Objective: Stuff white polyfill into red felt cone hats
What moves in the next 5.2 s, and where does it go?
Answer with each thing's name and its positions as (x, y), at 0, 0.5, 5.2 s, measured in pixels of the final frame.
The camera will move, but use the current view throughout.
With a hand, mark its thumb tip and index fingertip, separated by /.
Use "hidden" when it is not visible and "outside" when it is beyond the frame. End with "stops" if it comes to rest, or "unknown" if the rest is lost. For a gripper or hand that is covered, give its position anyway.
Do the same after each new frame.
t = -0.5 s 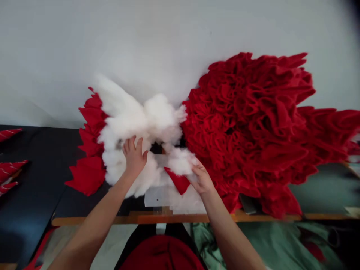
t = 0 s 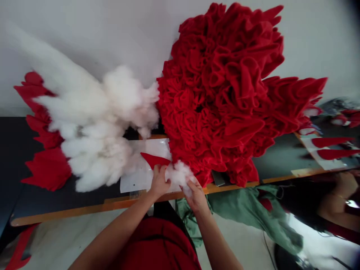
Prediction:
large white polyfill tuft: (179, 176) (172, 172) hidden
left hand: (171, 181)/(169, 167) (168, 171)/(166, 167) (145, 171)/(136, 158)

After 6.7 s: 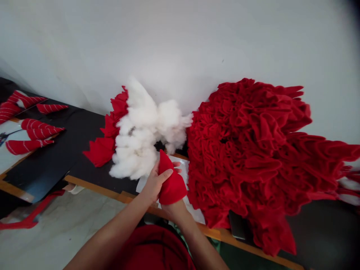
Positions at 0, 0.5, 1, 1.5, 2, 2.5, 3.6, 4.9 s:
red felt cone hat: (170, 182) (167, 178) (165, 179) (167, 176) (155, 179) (151, 180) (165, 174) (173, 164)
white polyfill tuft: hidden hidden hidden hidden hidden hidden (186, 166) (181, 151)
left hand: (172, 169)/(168, 156) (168, 167)/(165, 158) (157, 158)/(159, 158) (160, 160)/(164, 161) (152, 166)/(155, 166) (147, 164)/(152, 164) (169, 157)/(176, 158) (174, 151)/(179, 152)

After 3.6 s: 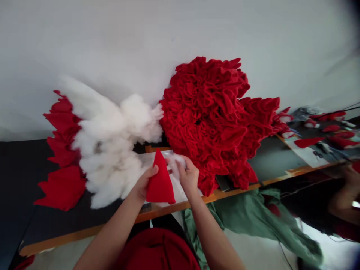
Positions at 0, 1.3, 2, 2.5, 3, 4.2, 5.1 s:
red felt cone hat: (160, 182) (162, 167) (155, 150) (157, 149) (161, 151) (158, 152) (164, 141)
white polyfill tuft: (175, 163) (164, 149) (167, 151) hidden hidden (169, 163) (167, 152)
left hand: (157, 164)/(164, 160) (158, 152)/(163, 151) (143, 141)/(147, 138) (149, 140)/(144, 136) (157, 144)/(154, 139) (150, 150)/(153, 145) (168, 158)/(158, 150)
right hand: (180, 161)/(177, 157) (171, 153)/(165, 148) (172, 162)/(169, 150) (166, 162)/(159, 146) (161, 162)/(154, 148) (173, 163)/(166, 155) (174, 160)/(170, 150)

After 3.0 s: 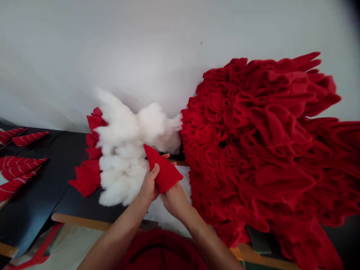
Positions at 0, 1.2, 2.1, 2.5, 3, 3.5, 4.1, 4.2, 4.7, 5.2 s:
red felt cone hat: (164, 171) (163, 169) (171, 158) (169, 163) (168, 167) (176, 170) (173, 171) (168, 173) stops
white polyfill tuft: hidden (171, 186) (171, 173) (169, 176) (169, 178) (174, 179) (171, 179) (167, 182) (167, 180) (165, 177)
left hand: (159, 162)/(161, 154) (155, 164)/(160, 160) (171, 181)/(162, 168) (168, 184)/(164, 171) (160, 178)/(160, 172) (171, 181)/(165, 170) (165, 179)/(164, 171) (159, 177)/(159, 171) (160, 177)/(156, 173) (161, 176)/(156, 173)
right hand: (162, 183)/(156, 165) (177, 189)/(169, 176) (177, 185)/(175, 172) (176, 180)/(178, 174) (178, 180)/(178, 169) (180, 177)/(181, 170) (177, 177)/(178, 173) (173, 179)/(174, 175) stops

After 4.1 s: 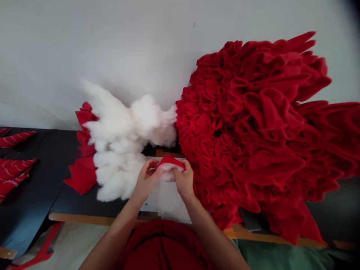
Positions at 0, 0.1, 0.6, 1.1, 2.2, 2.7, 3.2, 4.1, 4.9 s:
red felt cone hat: (170, 164) (165, 166) (164, 166) (163, 165) (141, 177) (112, 186) (71, 193) (87, 186) (91, 183)
white polyfill tuft: (168, 171) (164, 174) (165, 172) (162, 170) (140, 189) (115, 198) hidden hidden (98, 186)
left hand: (162, 171)/(160, 164) (156, 170)/(155, 164) (157, 170)/(153, 166) (157, 169)/(152, 166) (130, 189)/(126, 181) (82, 198)/(90, 189) (57, 186)/(74, 172) (80, 181)/(87, 174) (74, 172)/(88, 166)
right hand: (174, 169)/(175, 165) (170, 171)/(171, 167) (171, 169)/(173, 165) (171, 169)/(172, 167) (154, 187)/(154, 182) (119, 193)/(126, 191) (78, 204)/(81, 190) (92, 193)/(100, 185) (127, 148)/(123, 146)

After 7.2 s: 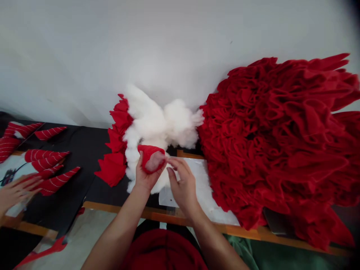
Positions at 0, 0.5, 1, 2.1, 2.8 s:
red felt cone hat: (151, 157) (164, 160) (163, 162) (153, 172) (156, 174)
small white polyfill tuft: (156, 160) (165, 166) (165, 173) (159, 183) (164, 178)
left hand: (143, 151)/(155, 150) (157, 164)/(154, 153) (157, 169)/(159, 166) (144, 165)/(155, 165) (148, 165)/(155, 163)
right hand: (169, 166)/(163, 160) (176, 160)/(172, 156) (172, 167)/(171, 160) (167, 176)/(168, 170) (168, 164)/(165, 161)

